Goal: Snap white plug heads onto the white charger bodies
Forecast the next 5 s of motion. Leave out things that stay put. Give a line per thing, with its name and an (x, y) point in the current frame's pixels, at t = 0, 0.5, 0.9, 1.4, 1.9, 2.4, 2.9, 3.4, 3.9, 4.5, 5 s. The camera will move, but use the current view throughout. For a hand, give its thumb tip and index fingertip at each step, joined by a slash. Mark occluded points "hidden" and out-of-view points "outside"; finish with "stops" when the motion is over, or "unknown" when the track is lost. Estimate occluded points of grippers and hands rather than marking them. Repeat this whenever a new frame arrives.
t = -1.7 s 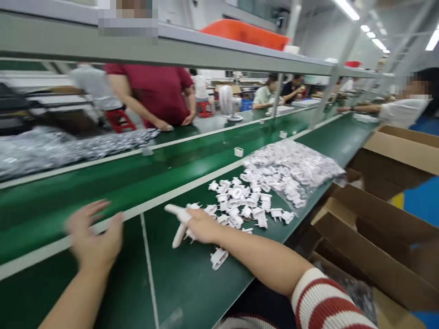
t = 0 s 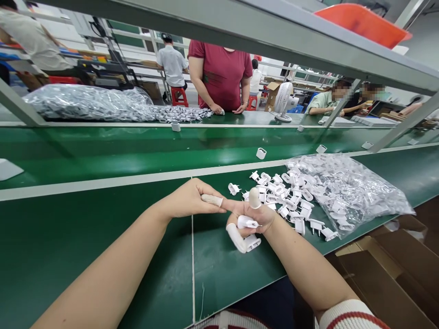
white charger body: (261, 154) (261, 154) (255, 154) (236, 165) (193, 218) (196, 219) (197, 223) (194, 223) stops
white two-pin plug head: (246, 222) (234, 196) (241, 183) (245, 185) (211, 198) (203, 207) (195, 219) (191, 219) (197, 220) stops
left hand: (225, 211)/(227, 204) (217, 166)/(214, 160) (252, 161)/(242, 150) (231, 172)/(227, 156) (202, 228)/(209, 197) (204, 226)/(211, 213) (206, 230)/(207, 224) (205, 228)/(203, 226) stops
right hand: (245, 183)/(200, 207) (229, 195)/(232, 175) (238, 178)/(242, 179) (234, 184)/(244, 174) (210, 208)/(207, 186) (209, 210)/(207, 206) (208, 221)/(192, 213) (198, 218)/(192, 214) (209, 217)/(197, 219) stops

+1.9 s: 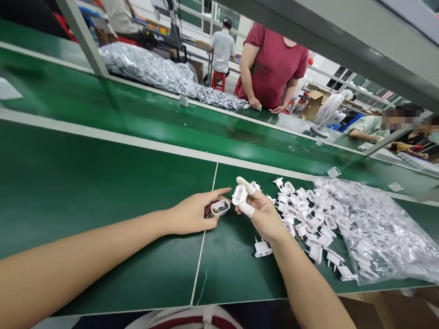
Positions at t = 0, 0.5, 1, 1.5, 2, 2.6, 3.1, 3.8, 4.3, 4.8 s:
white charger body: (219, 208) (236, 213) (237, 217) (236, 214) (236, 214) (239, 206) (242, 207) (239, 202) (225, 216) (228, 227)
white two-pin plug head: (239, 195) (229, 200) (218, 210) (213, 208) (218, 211) (219, 209) (220, 210) (220, 207) (202, 222) (216, 231)
left hand: (219, 220)/(232, 191) (222, 219)/(229, 208) (222, 223)/(224, 218) (222, 221)/(220, 218) (223, 221)/(219, 219) (224, 220)/(218, 218) (224, 219)/(217, 217) (224, 216)/(228, 209) (200, 237)/(206, 208) (212, 255)/(208, 227)
right hand: (237, 204)/(238, 181) (234, 206)/(233, 201) (228, 216)/(218, 202) (220, 209)/(216, 204) (230, 211)/(220, 210) (228, 210)/(220, 209) (230, 209)/(222, 210) (223, 208)/(224, 204) (211, 220)/(196, 217) (229, 230)/(207, 225)

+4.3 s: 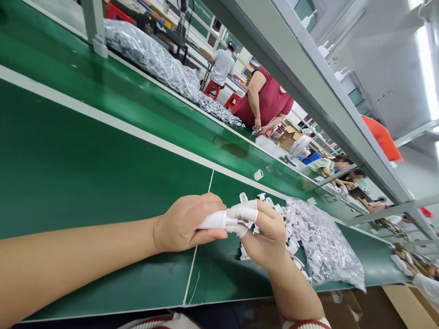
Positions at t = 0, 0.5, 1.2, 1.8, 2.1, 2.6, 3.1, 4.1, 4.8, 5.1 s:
white charger body: hidden hidden (277, 239) (268, 226) (265, 226) (254, 216) (240, 208) (249, 228) (162, 210) (216, 229)
white two-pin plug head: hidden hidden (303, 240) (295, 227) (303, 229) (290, 218) (260, 207) (260, 216) (165, 205) (219, 219)
left hand: (223, 233)/(227, 210) (241, 244)/(233, 224) (227, 242)/(234, 233) (225, 216)/(228, 229) (229, 203)/(224, 223) (233, 186)/(226, 215) (222, 187)/(210, 208) (227, 217)/(219, 206) (157, 208)/(144, 199) (201, 225)/(192, 213)
right hand: (232, 220)/(228, 215) (246, 228)/(246, 221) (236, 240)/(239, 253) (232, 239)/(244, 244) (231, 236)/(246, 236) (232, 214)/(235, 230) (222, 218)/(226, 223) (229, 210)/(233, 213) (222, 218)/(221, 215) (221, 218)/(216, 208)

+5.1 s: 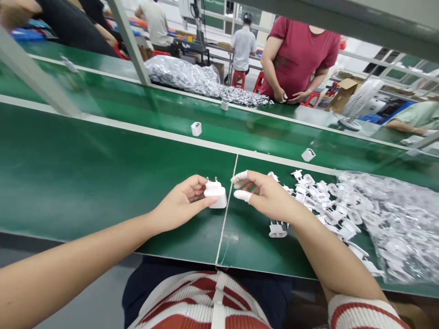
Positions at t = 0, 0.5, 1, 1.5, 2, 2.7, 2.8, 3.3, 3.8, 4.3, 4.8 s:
white charger body: (216, 198) (230, 185) (216, 183) (234, 160) (200, 122) stops
white two-pin plug head: (213, 187) (232, 180) (215, 179) (234, 154) (199, 115) stops
white charger body: (196, 129) (196, 129) (196, 129) (196, 129) (196, 129) (200, 129) (231, 164) (239, 188) (231, 187) (225, 187) (222, 187)
white two-pin plug head: hidden hidden hidden hidden (273, 175) (267, 175) (266, 172) (244, 170) (225, 174) (216, 177) (220, 182)
left hand: (217, 200)/(211, 191) (239, 197)/(237, 186) (237, 196)/(237, 189) (237, 164)/(233, 159) (204, 124)/(199, 123) (200, 139)/(190, 124) (228, 174)/(223, 158) (243, 201)/(243, 190) (241, 198)/(243, 191) (241, 196)/(241, 193) (240, 196)/(240, 193)
right hand: (237, 194)/(232, 185) (242, 191)/(236, 188) (238, 189)/(237, 188) (276, 193)/(278, 185) (281, 194)/(268, 184) (260, 187)/(260, 174) (255, 193)/(258, 175) (250, 187)/(251, 179) (248, 190)/(242, 180) (241, 189)/(237, 181) (242, 192)/(238, 188)

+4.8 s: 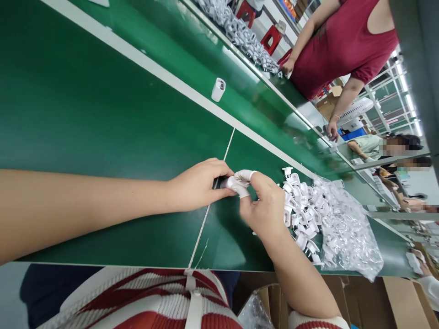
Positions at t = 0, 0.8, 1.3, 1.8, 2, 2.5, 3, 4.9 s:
white charger body: (226, 184) (238, 89) outside stops
white two-pin plug head: (233, 183) (240, 80) outside stops
white charger body: (218, 90) (222, 102) (225, 108) (235, 184) (234, 184) (233, 190) (222, 186) (184, 63)
white two-pin plug head: hidden (284, 187) (306, 187) (278, 183) (281, 178) (250, 185) (230, 185) (185, 47)
white two-pin plug head: hidden (274, 184) (264, 187) (253, 177) (253, 177) (253, 177) (253, 177) (240, 190)
left hand: (238, 192)/(233, 185) (233, 94)/(227, 59) (230, 118)/(222, 105) (240, 195)/(237, 175) (238, 196)/(236, 186) (236, 204)/(237, 188) (232, 199)/(232, 192) (193, 55)/(183, 47)
right hand: (239, 186)/(235, 181) (284, 193)/(278, 179) (285, 187)/(280, 176) (265, 182)/(263, 173) (271, 179)/(269, 171) (246, 187)/(250, 179) (238, 188)/(233, 182) (251, 197)/(240, 186)

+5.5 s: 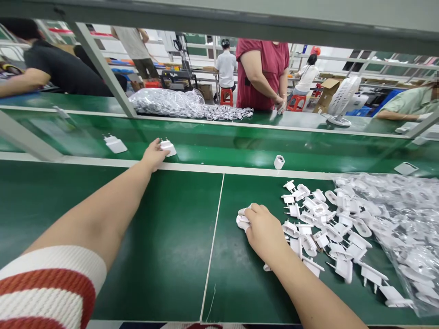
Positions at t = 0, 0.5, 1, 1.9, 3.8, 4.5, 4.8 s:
white charger body: (169, 150) (163, 149) (150, 149) hidden hidden hidden hidden
white two-pin plug head: (165, 144) (159, 144) (144, 142) hidden hidden hidden hidden
white charger body: (279, 162) (279, 162) (279, 162) (279, 162) (227, 216) (223, 226) (227, 223)
white two-pin plug head: (243, 220) (245, 220) (245, 213) (245, 208) (234, 213) (215, 235) (218, 216)
left hand: (172, 147)/(167, 142) (165, 149)/(161, 150) (205, 147)/(195, 140) (233, 235)/(234, 202) (226, 221)/(232, 217) (217, 228)/(224, 216) (224, 234)/(228, 223)
right hand: (253, 223)/(241, 217) (253, 221)/(242, 216) (249, 214)/(244, 209) (241, 211)/(246, 196) unknown

